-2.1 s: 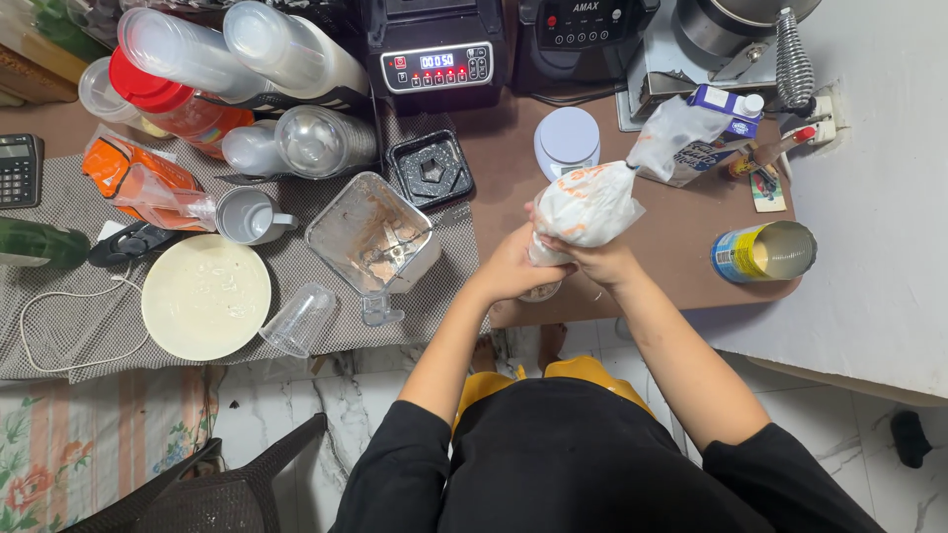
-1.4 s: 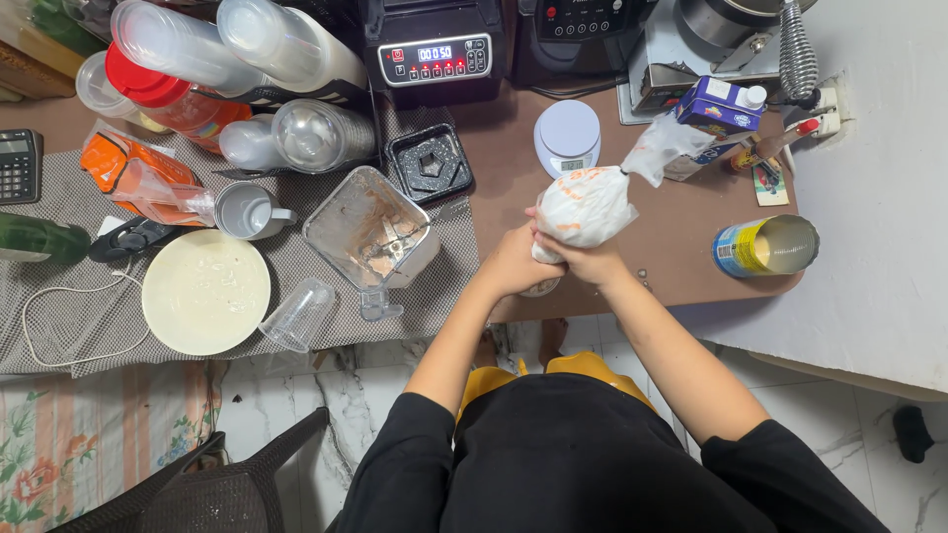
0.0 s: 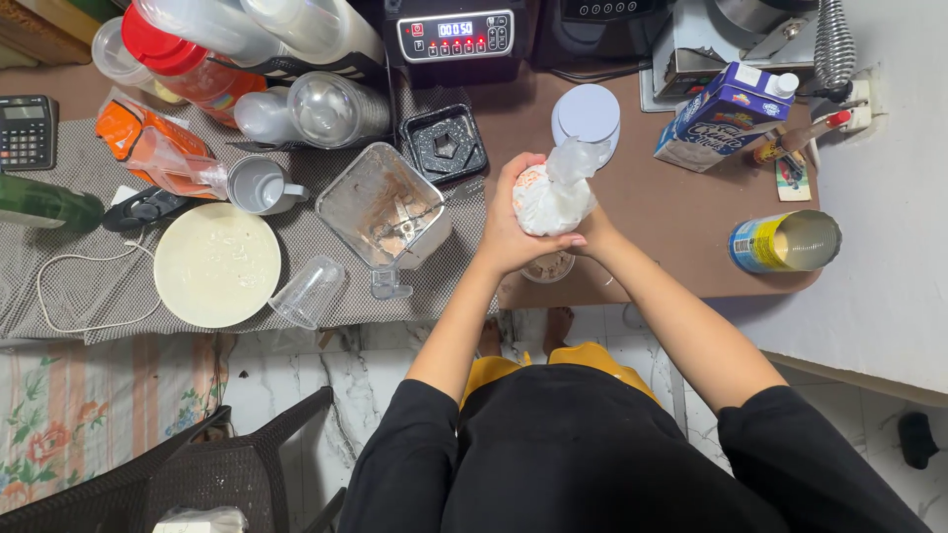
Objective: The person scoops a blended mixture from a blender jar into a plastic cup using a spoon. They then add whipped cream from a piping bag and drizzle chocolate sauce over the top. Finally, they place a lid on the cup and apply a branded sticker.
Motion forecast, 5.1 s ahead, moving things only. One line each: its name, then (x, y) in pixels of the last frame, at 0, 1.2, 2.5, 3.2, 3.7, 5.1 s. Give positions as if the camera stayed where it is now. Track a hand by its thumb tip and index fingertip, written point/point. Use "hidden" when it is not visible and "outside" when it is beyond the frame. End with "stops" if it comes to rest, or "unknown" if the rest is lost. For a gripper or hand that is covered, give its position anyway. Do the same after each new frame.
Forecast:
left hand: (581, 244)/(539, 158) (548, 194)/(560, 169) (554, 202)/(572, 175) (549, 202)/(571, 176) (550, 200)/(570, 174) (542, 207)/(569, 182)
right hand: (533, 210)/(532, 178) (526, 214)/(528, 195) (525, 209)/(530, 187) (532, 217)/(536, 197) (535, 215)/(537, 201) (531, 194)/(529, 182)

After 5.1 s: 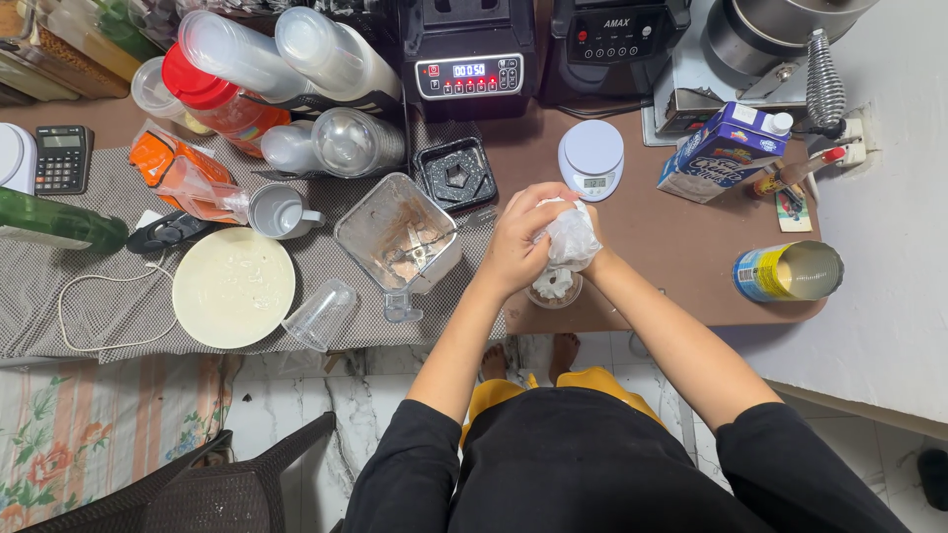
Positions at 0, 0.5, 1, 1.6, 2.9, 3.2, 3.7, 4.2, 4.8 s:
white piping bag of whipped cream: (567, 238) (570, 229) (575, 230) (577, 228) (580, 231) (581, 222) (584, 225) (587, 226) (598, 224)
left hand: (548, 235)/(574, 211) (569, 221)/(582, 199) (573, 225)/(588, 204) (576, 223)/(587, 203) (579, 226)/(589, 209) (579, 215)/(592, 195) (574, 221)/(592, 201) (581, 219)/(596, 202) (592, 214)/(609, 195)
right hand: (538, 223)/(535, 211) (550, 234)/(553, 216) (549, 235)/(551, 217) (542, 231)/(546, 212) (539, 231)/(542, 218) (540, 222)/(545, 208) (541, 228)/(546, 212) (541, 227)/(545, 213) (552, 224)/(555, 200)

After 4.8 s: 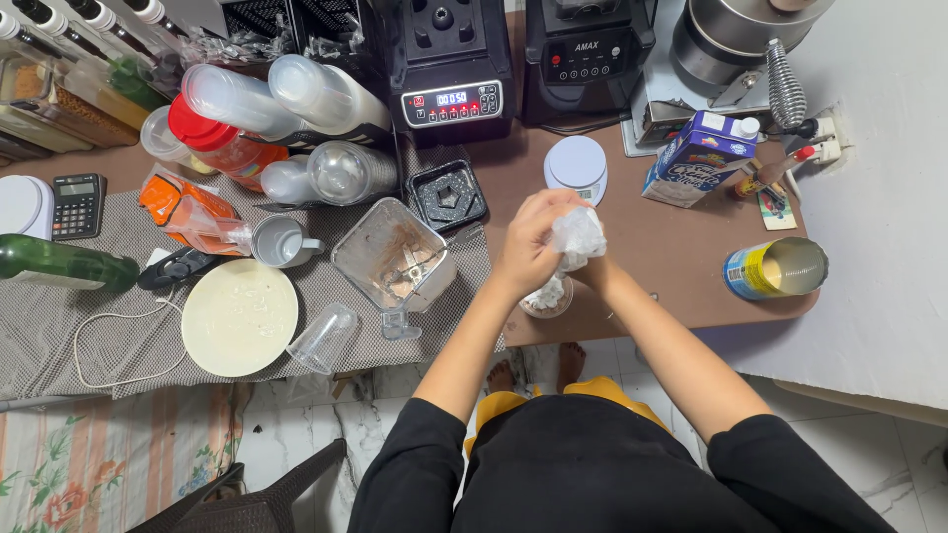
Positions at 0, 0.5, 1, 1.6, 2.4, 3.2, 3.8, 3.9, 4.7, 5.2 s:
white piping bag of whipped cream: (575, 240) (540, 214) (563, 250) (629, 237) (658, 276) (750, 237) stops
left hand: (570, 230)/(585, 211) (527, 170)/(537, 170) (574, 199)/(581, 183) (561, 228)/(611, 234) (574, 305)/(593, 320) outside outside outside outside outside
right hand: (537, 240)/(539, 218) (561, 232)/(524, 198) (554, 251)/(549, 234) (662, 193)/(642, 208) (640, 217)/(655, 215) (447, 339)/(445, 333) outside outside outside outside

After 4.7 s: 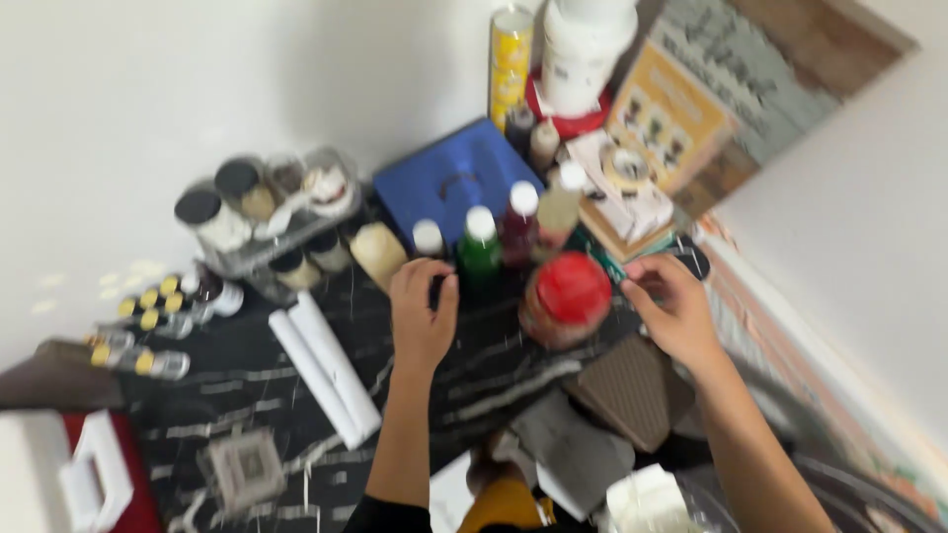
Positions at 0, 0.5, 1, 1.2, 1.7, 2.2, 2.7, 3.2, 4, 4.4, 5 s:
chocolate sauce squeeze bottle: (518, 127) (518, 127) (537, 119) (542, 114) (689, 261) outside outside outside hidden outside hidden
left hand: (452, 279)/(447, 272) (526, 234)/(536, 210) (537, 224)/(545, 201) (537, 221)/(542, 204) (650, 296)/(659, 219) outside outside outside outside outside outside
right hand: (631, 281)/(633, 267) (563, 125)/(552, 96) (560, 126)/(563, 122) (568, 113)/(571, 110) (781, 280)/(772, 284) outside outside outside unknown

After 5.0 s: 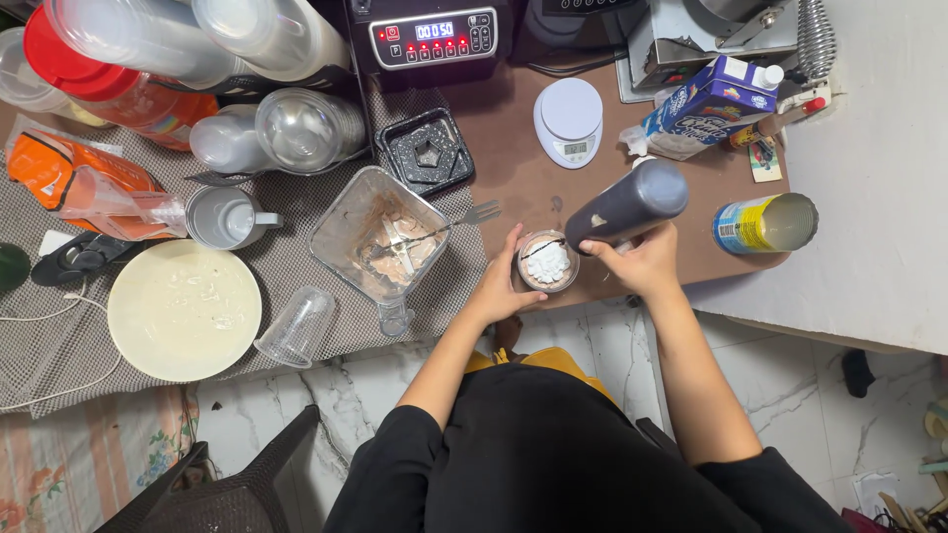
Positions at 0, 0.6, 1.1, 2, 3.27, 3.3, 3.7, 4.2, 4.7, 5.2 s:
chocolate sauce squeeze bottle: (628, 206) (642, 211) (599, 235) (609, 239) (636, 270) (642, 273) (651, 327) (610, 308) stops
left hand: (545, 301)/(520, 222) (547, 300)/(524, 220) (544, 298)/(523, 217) (547, 297)/(526, 217) (552, 291)/(542, 214) (555, 290)/(552, 214) (625, 349)/(643, 284) (567, 343)/(588, 274) (561, 349)/(586, 273) (578, 361)/(589, 274)
right hand: (585, 245)/(601, 219) (596, 252)/(613, 221) (565, 277)/(581, 241) (575, 279)/(591, 249) (675, 263)/(629, 255) (683, 266)/(633, 256) (713, 328)/(653, 397) (717, 300)/(714, 282) (707, 284)/(713, 277) (723, 266)/(703, 268)

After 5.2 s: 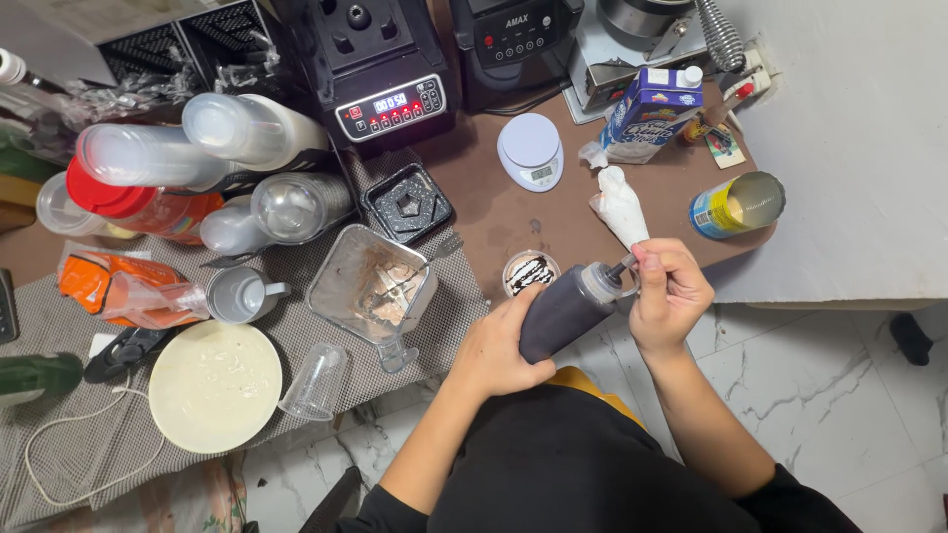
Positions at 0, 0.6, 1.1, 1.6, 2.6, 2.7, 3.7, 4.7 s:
chocolate sauce squeeze bottle: (569, 311) (483, 371) outside outside outside outside outside hidden
left hand: (545, 364)/(541, 284) (506, 406)/(464, 342) outside outside outside outside outside outside
right hand: (647, 254)/(634, 260) (549, 246)/(521, 269) outside outside outside outside outside outside

